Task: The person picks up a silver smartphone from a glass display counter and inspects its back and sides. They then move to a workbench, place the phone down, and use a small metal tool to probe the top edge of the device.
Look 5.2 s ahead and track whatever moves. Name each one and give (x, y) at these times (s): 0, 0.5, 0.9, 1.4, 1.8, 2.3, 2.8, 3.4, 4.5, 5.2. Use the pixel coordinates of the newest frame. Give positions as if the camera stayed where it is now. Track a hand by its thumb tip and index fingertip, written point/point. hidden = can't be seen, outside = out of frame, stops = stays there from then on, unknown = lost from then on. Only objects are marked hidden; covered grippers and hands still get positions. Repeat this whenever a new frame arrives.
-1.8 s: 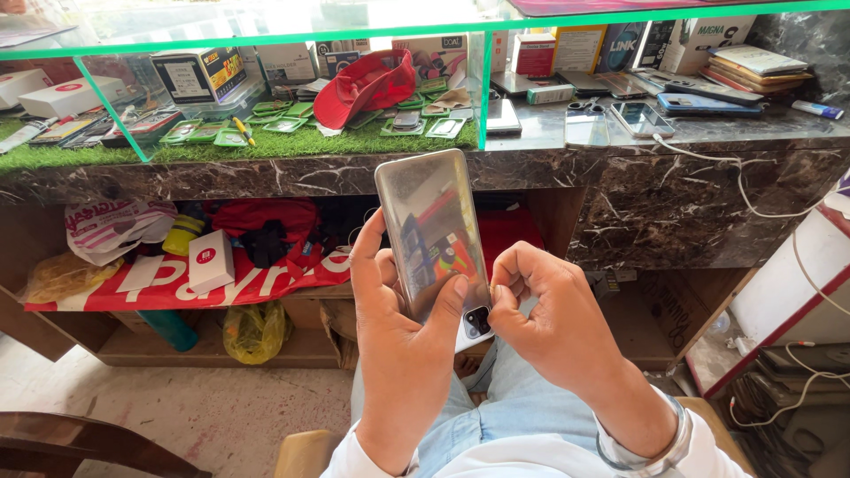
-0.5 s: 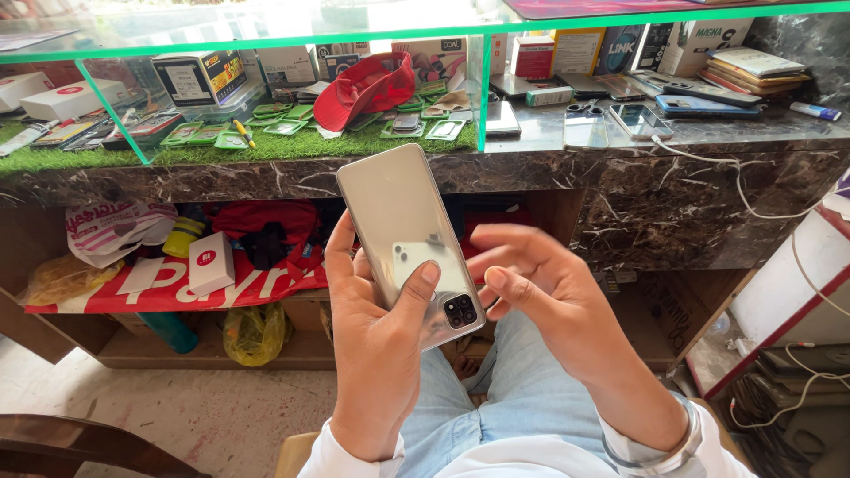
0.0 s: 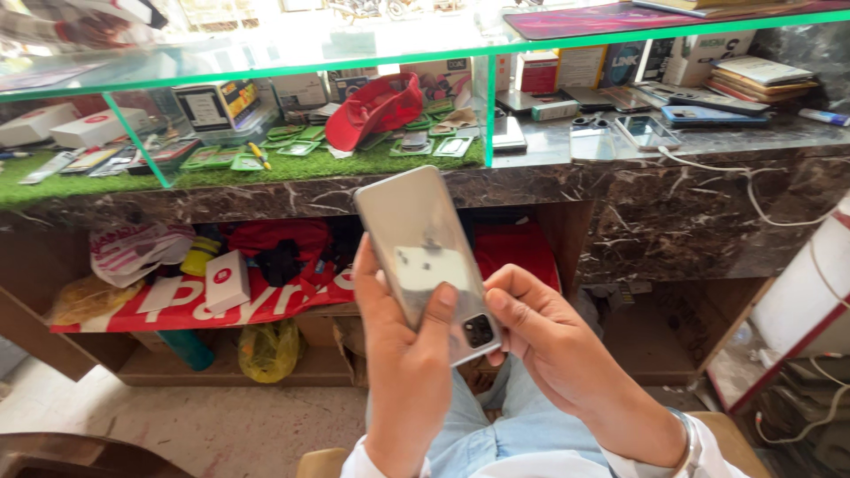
silver smartphone: (426, 266) (445, 272) (420, 265) (452, 273) (434, 268) (459, 274) (501, 293) (506, 295) (515, 304) (509, 320)
left hand: (445, 285)/(379, 229) (455, 293)/(397, 236) (433, 283)/(369, 234) (465, 288)/(394, 229) (452, 283)/(380, 234) (473, 295)/(410, 230) (500, 314)/(459, 247) (475, 319)/(461, 254) (512, 339)/(453, 236) (482, 354)/(445, 225)
right hand: (502, 290)/(490, 302) (507, 282)/(494, 301) (501, 298)/(476, 302) (505, 275)/(485, 297) (496, 292)/(484, 309) (523, 268)/(513, 251) (504, 281)/(501, 234) (511, 285)/(510, 226) (509, 282)/(508, 255) (501, 292)/(492, 267)

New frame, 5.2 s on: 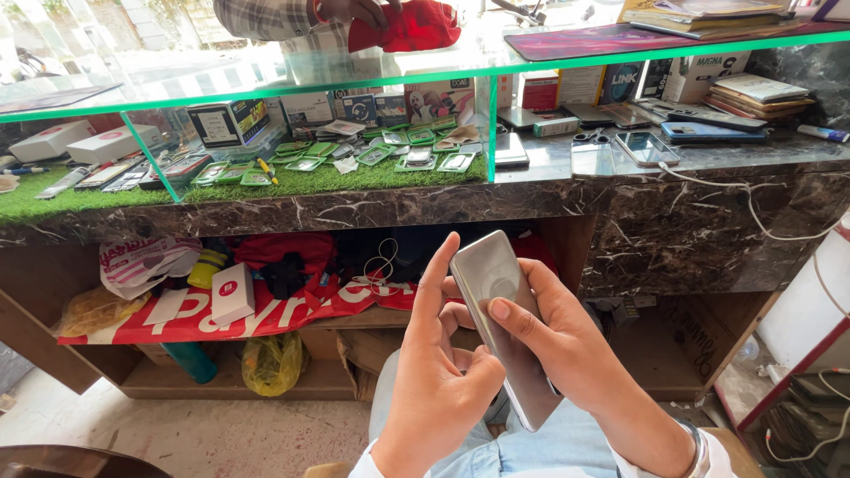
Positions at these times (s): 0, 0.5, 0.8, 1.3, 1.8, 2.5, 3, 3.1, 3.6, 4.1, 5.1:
silver smartphone: (509, 328) (509, 326) (506, 329) (498, 332) (498, 339) (502, 341) (504, 341) (503, 340) (503, 328) (506, 281) (484, 290)
left hand: (482, 360)/(445, 236) (482, 358)/(452, 239) (480, 352)/(455, 248) (466, 343)/(451, 256) (450, 321)/(444, 267) (433, 302)/(445, 280) (431, 299)/(447, 272) (431, 296)/(448, 269) (435, 287)/(452, 252) (536, 350)/(476, 265) (433, 336)/(446, 247)
right hand: (500, 301)/(492, 277) (499, 304)/(495, 275) (496, 308)/(492, 280) (487, 318)/(489, 285) (482, 328)/(487, 286) (482, 338)/(489, 287) (486, 333)/(490, 284) (486, 334)/(490, 283) (497, 318)/(502, 271) (518, 295)/(542, 226) (512, 305)/(529, 230)

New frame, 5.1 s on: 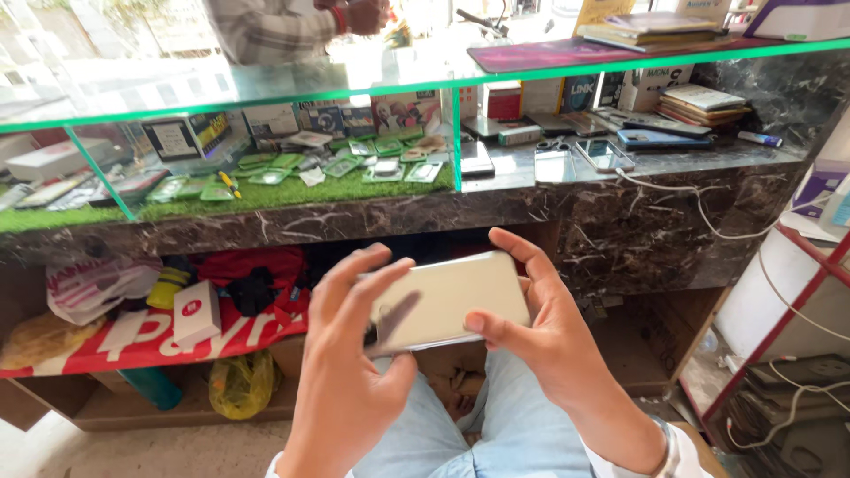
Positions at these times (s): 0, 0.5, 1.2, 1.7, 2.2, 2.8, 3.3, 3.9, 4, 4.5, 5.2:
silver smartphone: (446, 303) (472, 245) (498, 247) (500, 248) (497, 265) (470, 289) (442, 295) (486, 312) (486, 312) (496, 309) (496, 311)
left hand: (397, 353)/(405, 262) (481, 349)/(446, 266) (468, 344)/(453, 278) (465, 344)/(444, 278) (472, 347)/(428, 273) (420, 311)/(385, 267) (393, 306)/(347, 272) (510, 398)/(521, 365) (516, 401)/(523, 366) (524, 428)/(529, 379) (519, 420)/(525, 378)
right hand: (474, 317)/(490, 240) (521, 269)/(500, 252) (500, 302)/(511, 237) (522, 283)/(513, 227) (484, 314)/(510, 257) (525, 272)/(521, 247) (493, 290)/(509, 241) (533, 271)/(461, 254) (533, 280)/(463, 252) (533, 285)/(468, 250) (551, 282)/(461, 250)

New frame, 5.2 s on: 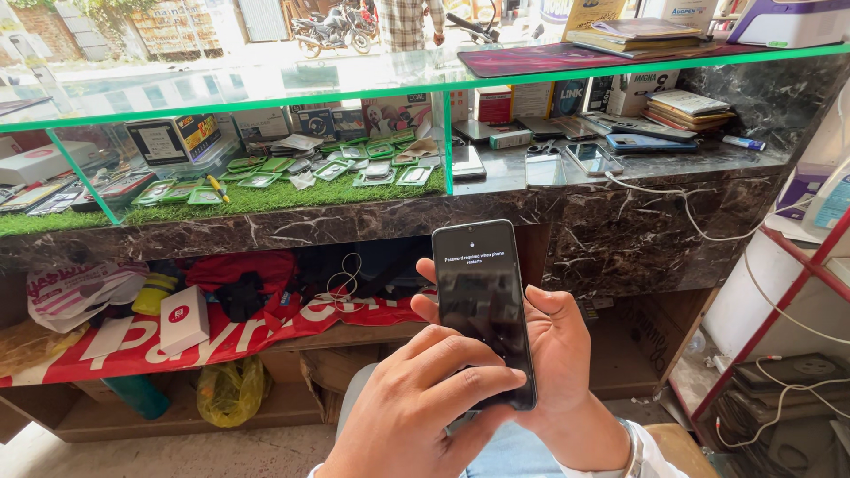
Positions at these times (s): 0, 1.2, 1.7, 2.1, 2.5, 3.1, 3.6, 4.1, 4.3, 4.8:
left hand: (507, 422)/(512, 380) (484, 445)/(445, 281) (482, 443)/(438, 275) (488, 448)/(435, 273) (484, 450)/(447, 282) (476, 452)/(437, 280) (474, 446)/(444, 282) (484, 443)/(444, 282) (490, 437)/(440, 279) (481, 438)/(432, 278)
right hand: (537, 285)/(449, 253) (536, 285)/(457, 276) (523, 292)/(453, 279) (535, 283)/(452, 283) (524, 282)/(457, 282) (529, 285)/(456, 281) (526, 276)/(463, 283) (528, 275)/(467, 280) (533, 276)/(471, 277) (523, 289)/(456, 286)

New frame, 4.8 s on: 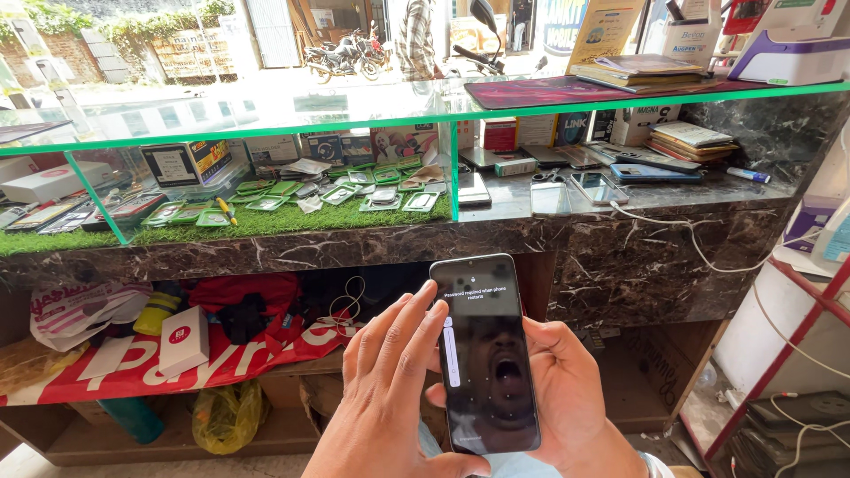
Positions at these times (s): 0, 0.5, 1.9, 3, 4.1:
silver smartphone: (485, 353) (489, 347) (486, 342) (478, 322) (468, 320)
left hand: (484, 474)/(436, 306) (496, 465)/(432, 301) (495, 449)/(431, 297) (480, 440)/(438, 302) (485, 444)/(439, 297)
right hand: (528, 319)/(460, 314) (541, 311)/(466, 310) (530, 309)/(458, 300) (555, 299)/(462, 306) (537, 306)/(456, 301)

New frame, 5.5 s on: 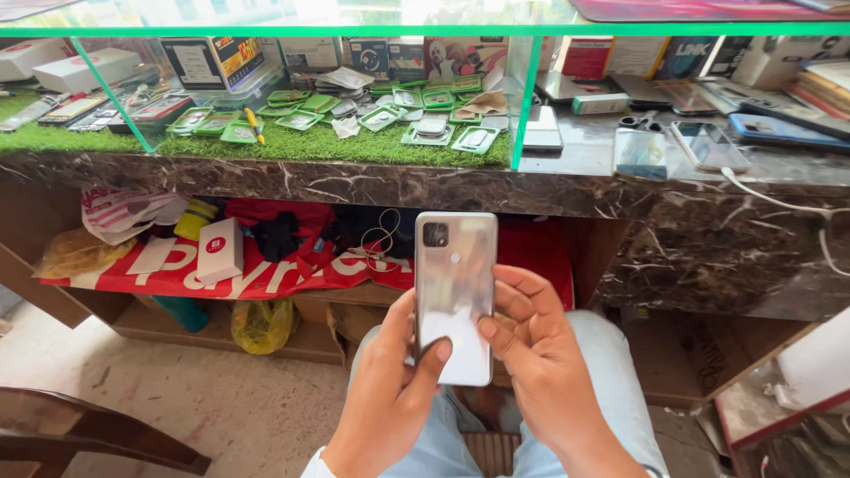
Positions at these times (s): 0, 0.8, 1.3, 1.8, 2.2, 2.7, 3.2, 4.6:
silver smartphone: (454, 299) (428, 258) (400, 279) (407, 297) (407, 144) (374, 4) (345, 52) (101, 62)
left hand: (443, 345)/(430, 288) (429, 297)/(408, 262) (398, 322)/(376, 287) (397, 333)/(384, 299) (364, 170)/(369, 130) outside (312, 41)/(324, 37) (41, 55)/(3, 55)
right hand: (485, 326)/(494, 276) (452, 257)/(458, 218) (425, 278)/(427, 242) (437, 287)/(446, 250) (447, 166)/(486, 102) (403, 19)/outside (378, 56)/(393, 24) (163, 68)/(184, 61)

